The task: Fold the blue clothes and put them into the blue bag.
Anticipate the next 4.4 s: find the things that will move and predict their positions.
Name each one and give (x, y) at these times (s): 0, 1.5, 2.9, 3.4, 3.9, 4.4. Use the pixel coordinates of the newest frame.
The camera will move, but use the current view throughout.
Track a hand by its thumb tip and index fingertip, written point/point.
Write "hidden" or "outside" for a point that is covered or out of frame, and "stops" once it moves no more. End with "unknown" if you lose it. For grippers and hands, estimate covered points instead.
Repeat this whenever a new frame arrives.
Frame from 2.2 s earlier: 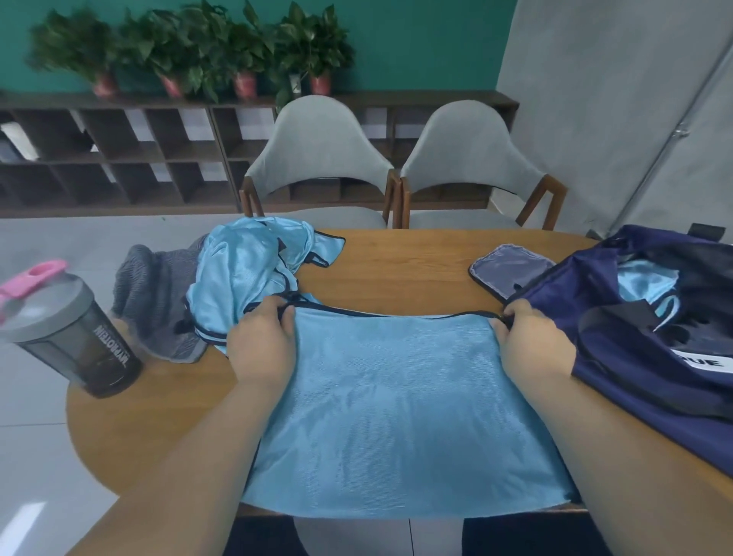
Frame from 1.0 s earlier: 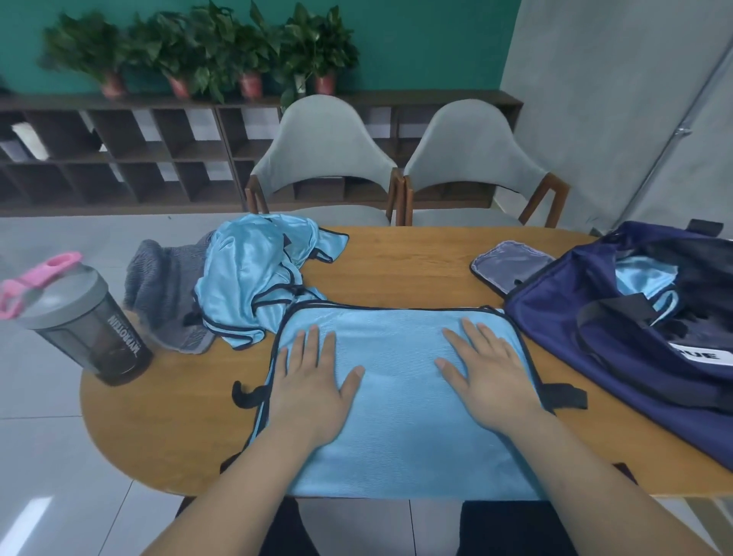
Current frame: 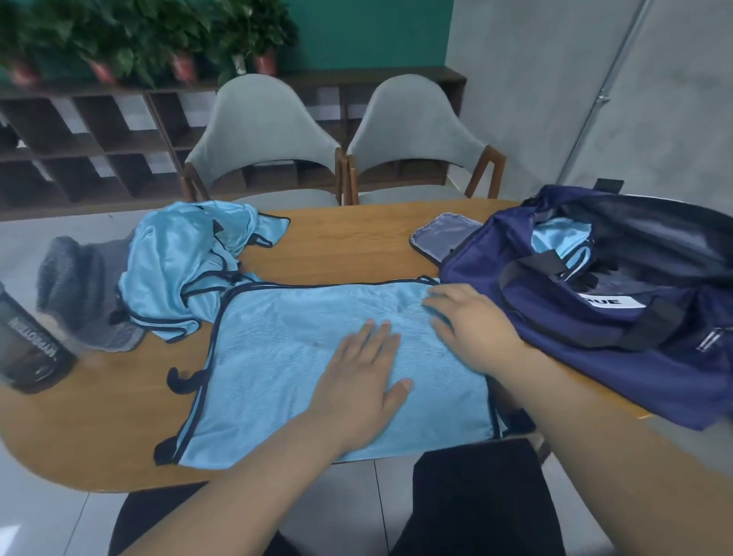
light blue satin garment with black trim: (338, 373) (312, 364) (263, 392) (304, 367) (362, 358) (358, 353)
left hand: (409, 375)/(395, 328) (415, 372)/(427, 359) (180, 448)/(186, 380) (224, 394)/(231, 372) (271, 331)/(268, 314) (270, 315)/(264, 311)
right hand: (435, 320)/(427, 302) (427, 252)/(428, 252) (254, 300)/(235, 306) (288, 317)/(297, 290) (390, 322)/(408, 306) (358, 326)/(358, 326)

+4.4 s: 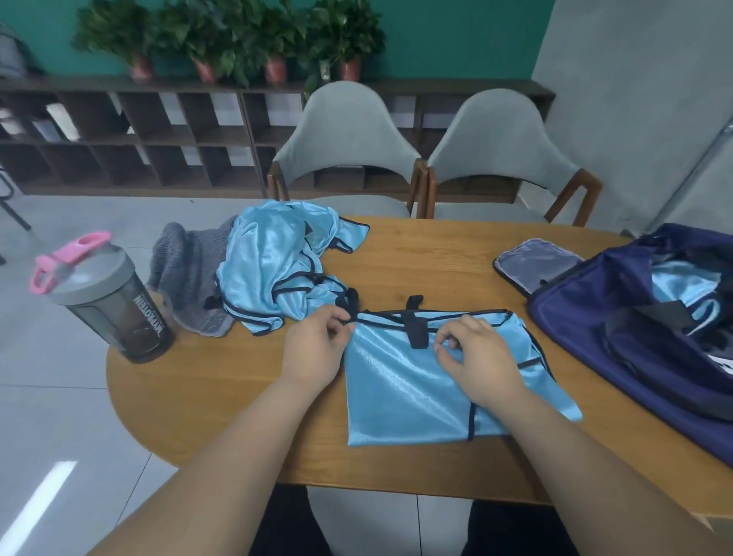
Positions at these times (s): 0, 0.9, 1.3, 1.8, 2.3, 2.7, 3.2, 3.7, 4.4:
left hand: (352, 323)/(347, 318) (397, 338)/(402, 332) (421, 365)/(410, 323) (423, 365)/(411, 321) (421, 365)/(411, 322) (422, 364)/(412, 322) (422, 365)/(411, 322) (423, 368)/(410, 321) (420, 362)/(407, 326)
right hand: (438, 348)/(440, 349) (436, 343)/(435, 322) (432, 342)/(442, 307) (393, 297)/(381, 283) (376, 309)/(374, 310) (378, 290)/(372, 289) (439, 269)/(432, 261) (443, 335)/(445, 310) (474, 350)/(478, 318)

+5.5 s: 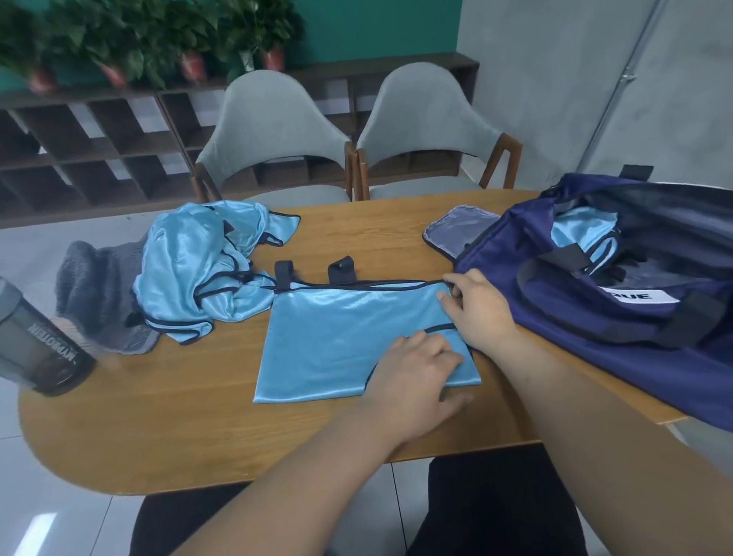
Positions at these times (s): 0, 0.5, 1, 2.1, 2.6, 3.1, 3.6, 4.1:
light blue satin garment with black trim: (361, 342) (362, 343) (363, 343) (308, 346) (316, 337) (311, 339) (331, 329) (328, 329)
left hand: (474, 395)/(458, 359) (474, 393)/(468, 383) (452, 391)/(471, 369) (257, 379)/(263, 373) (255, 360)/(250, 372) (268, 330)/(279, 306) (324, 327)/(305, 294) (316, 332)/(296, 297)
right hand: (441, 292)/(444, 276) (438, 301)/(446, 292) (445, 305)/(452, 290) (294, 280)/(299, 274) (279, 326)/(281, 308) (346, 312)/(323, 291) (331, 327)/(332, 293) (343, 356)/(349, 306)

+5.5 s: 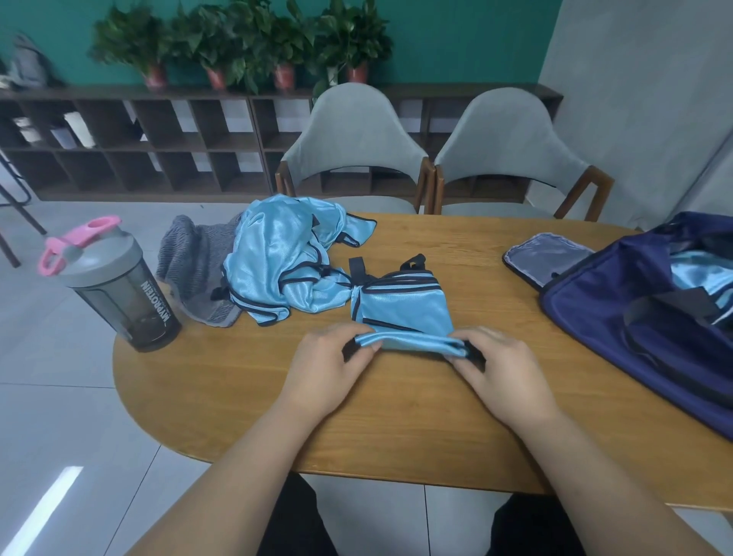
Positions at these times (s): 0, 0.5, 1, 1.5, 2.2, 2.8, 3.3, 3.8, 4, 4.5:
light blue satin garment with black trim: (403, 315) (418, 341) (415, 343) (418, 352) (431, 348) (417, 336) (419, 330) (409, 332) (408, 335) (424, 340)
left hand: (375, 342)/(375, 333) (374, 315)/(376, 310) (375, 317)/(381, 312) (383, 318)/(382, 310) (423, 341)/(415, 305) (399, 331)/(394, 296) (399, 325)/(390, 289) (387, 316)/(384, 283) (374, 308)/(371, 277) (363, 307)/(357, 318)
right hand: (449, 359)/(447, 338) (457, 320)/(449, 314) (452, 323)/(442, 312) (449, 326)/(445, 327) (449, 318)/(441, 316) (438, 329)/(452, 296) (443, 322)/(463, 285) (427, 315)/(411, 311) (434, 314)/(423, 309) (465, 333)/(461, 314)

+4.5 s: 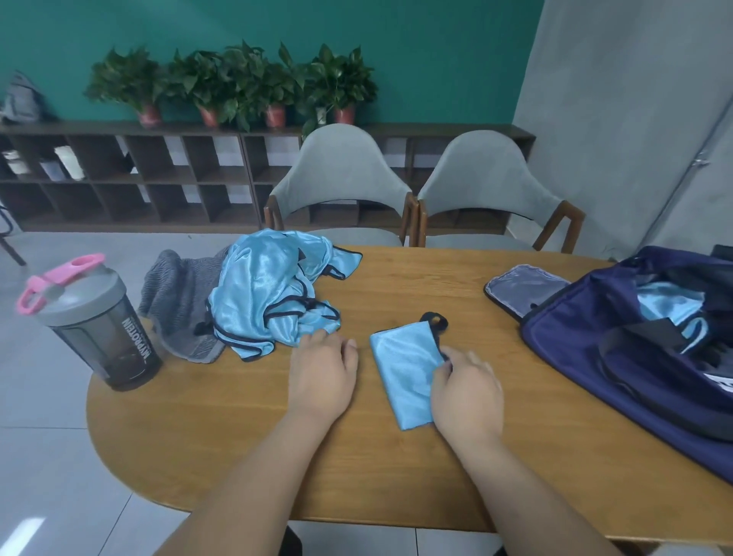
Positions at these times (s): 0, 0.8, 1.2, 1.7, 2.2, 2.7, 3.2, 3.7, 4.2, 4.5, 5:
light blue satin garment with black trim: (409, 373) (421, 367) (453, 349) (561, 338) (712, 320) (687, 311) (668, 297) (679, 292) (670, 299) (672, 291) (672, 293)
left hand: (348, 340)/(343, 351) (416, 347)/(411, 354) (440, 326)/(444, 324) (539, 312)/(543, 310) (654, 298)/(652, 299) (636, 332)/(636, 307) (643, 320)/(669, 287) (652, 320)/(669, 286) (655, 329)/(659, 293) (643, 326)/(630, 285) (551, 310)/(541, 269)
right hand: (448, 365)/(445, 346) (457, 364)/(450, 340) (480, 341)/(492, 331) (587, 323)/(604, 306) (732, 306)/(724, 308) (706, 299)/(701, 308) (705, 288)/(727, 303) (699, 280)/(719, 270) (638, 309)/(641, 289) (655, 279)/(659, 271) (619, 245)/(619, 231)

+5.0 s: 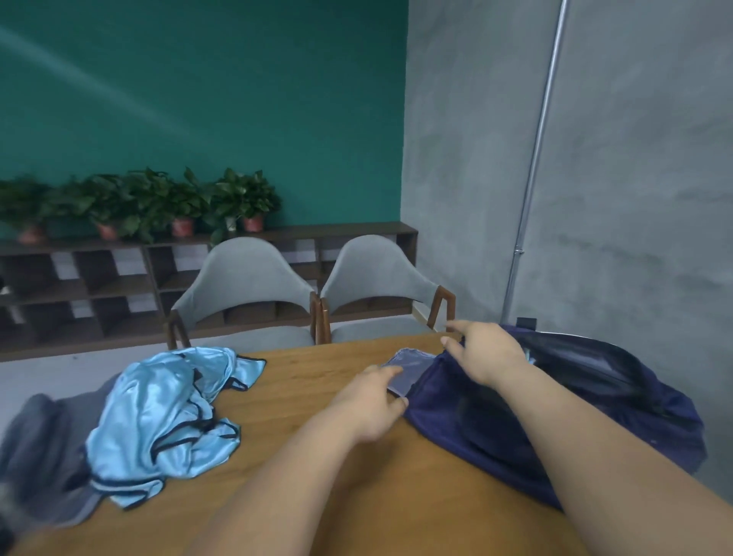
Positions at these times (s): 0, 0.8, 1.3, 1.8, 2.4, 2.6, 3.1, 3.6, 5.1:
light blue satin garment with black trim: (151, 422) (151, 422) (162, 414) (170, 414) (219, 421) (243, 417) (238, 432) (275, 428) (322, 455)
left hand: (406, 397)/(399, 361) (218, 465)/(216, 432) (148, 495)/(144, 457) (173, 492)/(184, 456) (170, 469)/(149, 441) (183, 474)/(159, 439) (187, 499)/(189, 463) (275, 505)/(264, 453) (288, 462)/(283, 439)
right hand: (444, 336)/(447, 323) (249, 452)/(248, 417) (175, 474)/(190, 427) (187, 466)/(202, 403) (288, 431)/(277, 419) (324, 410)/(310, 407) (308, 426)/(298, 422) (359, 420)/(349, 410) (342, 409)/(348, 394)

